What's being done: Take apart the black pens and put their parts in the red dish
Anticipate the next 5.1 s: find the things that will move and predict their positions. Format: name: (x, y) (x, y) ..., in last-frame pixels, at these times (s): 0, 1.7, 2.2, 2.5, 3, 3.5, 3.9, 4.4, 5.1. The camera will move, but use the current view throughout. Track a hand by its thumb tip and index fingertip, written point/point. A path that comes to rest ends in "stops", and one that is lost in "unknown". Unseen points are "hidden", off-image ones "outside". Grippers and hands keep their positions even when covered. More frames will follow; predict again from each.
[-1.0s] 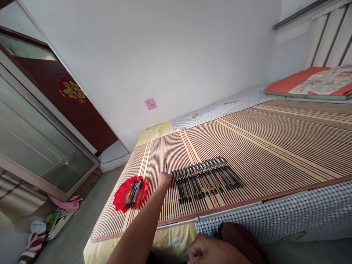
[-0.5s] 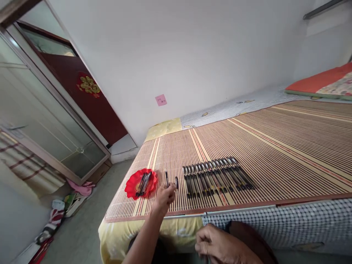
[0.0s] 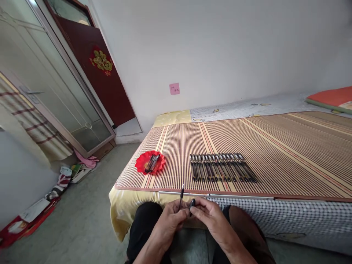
black pen: (181, 199) (142, 164) hidden hidden hidden hidden hidden hidden hidden
black pen: (194, 172) (194, 172) (194, 172) (194, 172) (194, 172) (186, 169) (180, 166) (180, 167) (181, 170)
left hand: (193, 208)/(188, 212) (147, 161)/(145, 166) unknown
right hand: (189, 206)/(189, 208) (184, 234)/(185, 235) (186, 231)/(186, 232) (187, 230)/(186, 231) stops

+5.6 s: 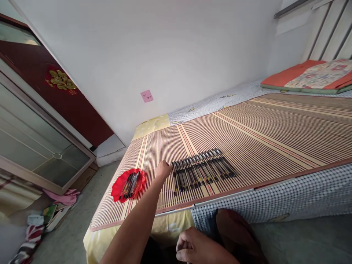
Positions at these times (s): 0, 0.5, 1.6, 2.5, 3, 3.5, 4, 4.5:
black pen: (163, 182) (162, 178) (154, 195) (150, 250) (159, 256) outside outside outside
pen refill with silver tip: (174, 180) (169, 181) (164, 190) (181, 217) (180, 221) (174, 233) (167, 247) (165, 244)
left hand: (172, 166)/(170, 167) (169, 184)/(167, 183) (162, 195)/(163, 201) (148, 254)/(173, 249) (157, 260)/(177, 254) outside/(179, 259) outside outside
right hand: (180, 258)/(177, 257) (181, 259)/(176, 256) (176, 226)/(176, 230) (189, 203)/(189, 197) (194, 205)/(192, 197) (179, 213)/(177, 205) (161, 244)/(157, 231) (163, 237)/(158, 232)

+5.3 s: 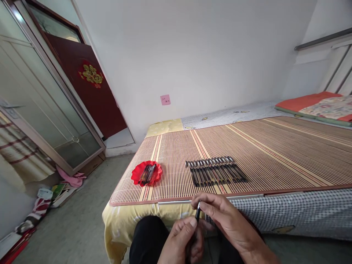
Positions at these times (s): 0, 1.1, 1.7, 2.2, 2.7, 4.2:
black pen: (196, 219) (189, 215) (199, 206) (176, 168) (178, 161) (191, 213)
black pen cap: (187, 164) (187, 164) (187, 164) (187, 164) (184, 163) (200, 202)
left hand: (196, 217)/(211, 234) (196, 211)/(196, 213) (200, 206)/(204, 214) (185, 165)/(182, 170) (183, 161)/(181, 162) (192, 216)/(199, 225)
right hand: (199, 202)/(194, 206) (192, 196)/(195, 207) (202, 194)/(198, 203) (197, 198)/(192, 209) (199, 203)/(192, 211) (201, 196)/(197, 191)

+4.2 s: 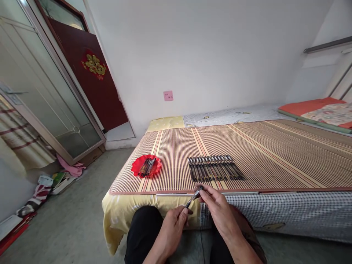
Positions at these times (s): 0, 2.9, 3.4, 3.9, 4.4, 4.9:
black pen: (188, 205) hidden hidden (145, 166) hidden hidden
right hand: (199, 189)/(195, 185) (189, 205)/(183, 210) (188, 206)/(184, 212) (187, 207)/(184, 212) (184, 225)/(188, 230) (187, 221)/(189, 224)

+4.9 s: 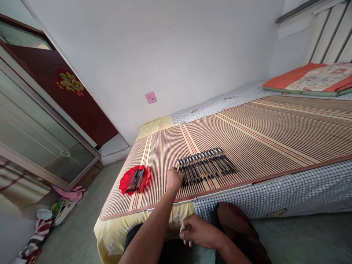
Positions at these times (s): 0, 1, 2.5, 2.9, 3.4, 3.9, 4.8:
black pen: (181, 177) (173, 170) (166, 228) (164, 236) (169, 244) (170, 248) (150, 239)
pen refill with silver tip: (184, 176) (182, 175) (175, 224) (179, 227) (184, 220) (191, 219) (145, 211)
left hand: (182, 173)/(177, 169) (178, 167)/(175, 167) (184, 228)/(181, 233) (168, 228)/(182, 238) (173, 239)/(189, 249) (176, 241)/(190, 244) (155, 216)/(168, 211)
right hand: (182, 236)/(183, 240) (182, 236)/(183, 239) (174, 215)/(177, 217) (188, 202)/(190, 201) (203, 199)/(201, 196) (207, 199)/(206, 194) outside

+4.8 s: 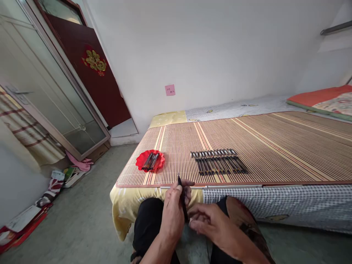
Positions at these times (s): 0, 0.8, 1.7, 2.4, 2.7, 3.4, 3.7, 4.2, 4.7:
black pen: (182, 197) (198, 192) (210, 199) (207, 196) (205, 189) (186, 175) (182, 155) (187, 151) (184, 157)
pen refill with silver tip: (179, 177) (201, 180) (215, 190) (210, 183) (208, 181) (186, 168) hidden hidden hidden
left hand: (181, 185)/(192, 184) (199, 195)/(203, 197) (212, 201)/(214, 208) (210, 197)/(210, 205) (206, 191)/(208, 198) (192, 175)/(188, 183) (189, 156)/(187, 159) (190, 153)/(188, 155) (188, 157)/(188, 161)
right hand: (188, 221)/(188, 223) (214, 180)/(205, 177) (216, 185)/(210, 187) (210, 182)/(209, 187) (208, 177)/(203, 177) (197, 194)/(197, 197) (196, 222)/(196, 224) (197, 212)/(197, 215) (194, 209)/(197, 214)

